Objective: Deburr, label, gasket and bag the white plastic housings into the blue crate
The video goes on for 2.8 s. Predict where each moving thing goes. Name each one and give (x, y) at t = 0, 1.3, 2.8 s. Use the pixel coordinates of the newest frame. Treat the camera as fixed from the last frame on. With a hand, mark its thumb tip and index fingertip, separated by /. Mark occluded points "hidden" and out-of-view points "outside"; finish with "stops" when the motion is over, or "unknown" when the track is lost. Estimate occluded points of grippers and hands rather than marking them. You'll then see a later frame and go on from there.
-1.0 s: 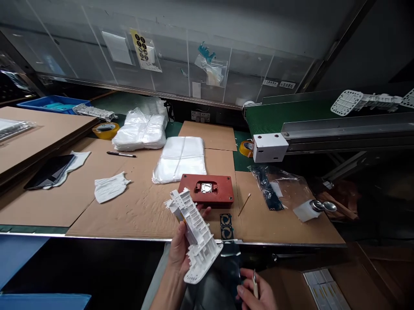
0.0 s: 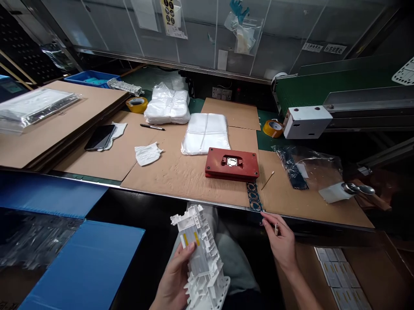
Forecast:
white plastic housing: (201, 257) (182, 272) (183, 270)
beige utility knife: (276, 229) (225, 277) (224, 269)
left hand: (199, 242)/(198, 233) (191, 283)/(181, 272) (192, 277)/(183, 269)
right hand: (264, 220)/(260, 214) (199, 277)/(207, 240) (198, 271)/(207, 237)

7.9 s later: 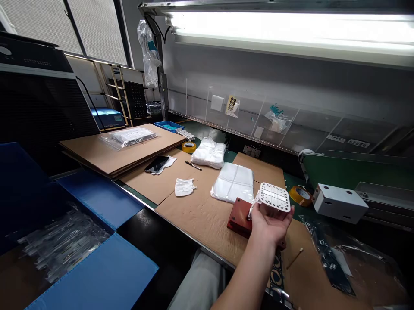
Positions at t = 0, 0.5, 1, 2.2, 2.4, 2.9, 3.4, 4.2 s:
white plastic housing: (272, 201) (212, 284) outside outside outside outside outside outside
beige utility knife: hidden hidden (228, 190) (240, 178) (240, 180) (241, 178) (245, 192) outside
clear plastic bag: hidden hidden hidden (235, 182) (234, 184) (233, 183) (231, 191) outside
left hand: (258, 198)/(272, 195) outside/(216, 268) outside/(204, 309) outside outside outside/(206, 309) outside/(185, 293) (191, 305)/(193, 299)

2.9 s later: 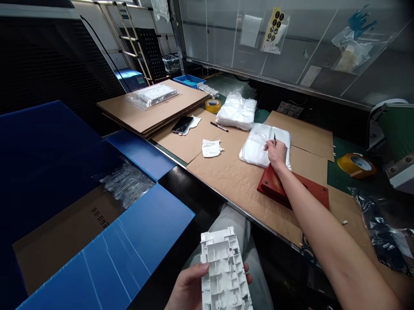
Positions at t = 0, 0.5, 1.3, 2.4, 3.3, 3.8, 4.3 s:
white plastic housing: (224, 271) (207, 259) (223, 264) (224, 278) (206, 260) (229, 255) (214, 240)
beige utility knife: (274, 139) (290, 154) (299, 294) (268, 289) (225, 309) (269, 268) (243, 248)
clear plastic bag: (264, 146) (269, 152) (266, 272) (246, 248) (235, 242) (224, 241) (217, 240)
left hand: (211, 266)/(238, 257) (200, 279)/(217, 241) (222, 247)/(223, 241) (228, 257)/(221, 240) (201, 228)/(207, 230) (207, 236)/(212, 253) (206, 236)/(197, 255)
right hand: (266, 140)/(266, 144) (267, 147)/(267, 150) (291, 268)/(288, 274) (251, 282)/(249, 294) outside/(201, 283) (245, 266)/(248, 274) (228, 245)/(230, 235)

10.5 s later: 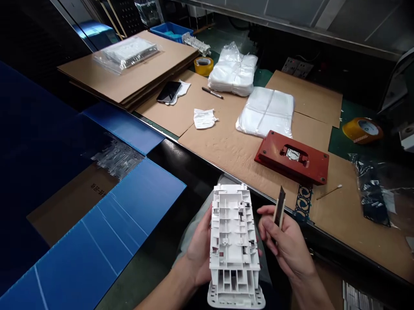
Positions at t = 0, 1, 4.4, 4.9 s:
white plastic housing: (234, 244) (248, 263) hidden (212, 209)
beige utility knife: (278, 215) (282, 234) (253, 244) (252, 241)
left hand: (217, 204)/(255, 223) (226, 234)/(253, 254) unknown
right hand: (262, 218)/(258, 212) (263, 267)/(262, 256) (276, 259)/(258, 239) (275, 256)/(258, 242)

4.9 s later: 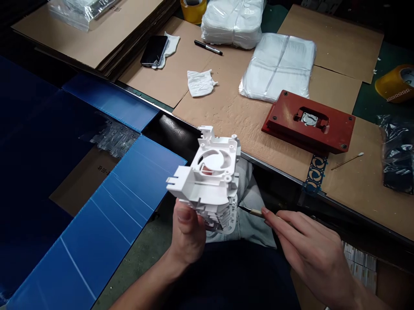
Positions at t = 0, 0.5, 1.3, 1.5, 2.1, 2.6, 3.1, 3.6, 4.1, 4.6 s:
white plastic housing: (210, 183) (212, 187) (236, 197) (242, 203) (245, 205) (241, 193) (224, 181) (210, 172) stops
beige utility knife: (257, 213) (270, 201) (275, 206) (271, 206) (267, 205) (269, 194) (276, 198) (274, 205) (268, 208) (268, 209)
left hand: (178, 205)/(203, 164) (185, 172)/(211, 164) (218, 168)/(252, 177) (229, 171)/(262, 181) (233, 174)/(263, 185) (221, 168)/(253, 176) (225, 177)/(222, 163) (223, 176)/(202, 157) (226, 177)/(201, 156) (224, 178)/(203, 159)
right hand: (281, 226)/(264, 213) (287, 216)/(279, 199) (287, 209)/(269, 201) (271, 229)/(246, 225) (263, 269)/(243, 238) (268, 214)/(254, 204) (277, 187)/(275, 178) (259, 208)/(262, 187) (254, 208)/(257, 192) (254, 209)/(257, 195)

